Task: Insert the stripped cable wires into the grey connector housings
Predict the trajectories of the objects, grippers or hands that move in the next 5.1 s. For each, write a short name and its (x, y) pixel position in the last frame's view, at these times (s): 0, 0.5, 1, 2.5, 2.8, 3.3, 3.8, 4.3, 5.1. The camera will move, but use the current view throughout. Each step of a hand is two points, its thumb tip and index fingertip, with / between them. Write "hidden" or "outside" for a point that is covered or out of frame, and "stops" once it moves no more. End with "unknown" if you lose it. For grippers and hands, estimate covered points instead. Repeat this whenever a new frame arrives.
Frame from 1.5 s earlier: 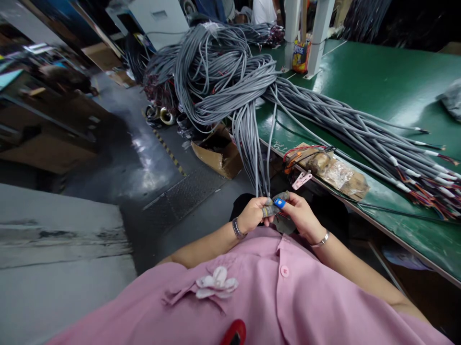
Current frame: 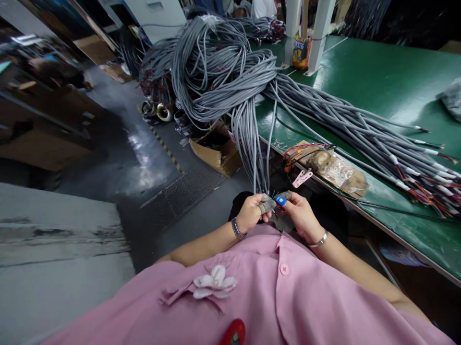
left hand: (275, 203)/(271, 209) (272, 199)/(269, 204) (285, 198)/(283, 201) (288, 195)/(285, 201) (289, 194)/(287, 199) (286, 197)/(282, 202) (288, 194)/(284, 199) (288, 196)/(282, 202) (288, 192)/(283, 198)
right hand: (279, 199)/(281, 202) (288, 196)/(284, 198) (313, 173)/(299, 180) (315, 173)/(299, 179) (312, 170)/(301, 175) (311, 174)/(299, 176) (311, 173)/(299, 178) (319, 173)/(298, 176) (310, 176)/(302, 176)

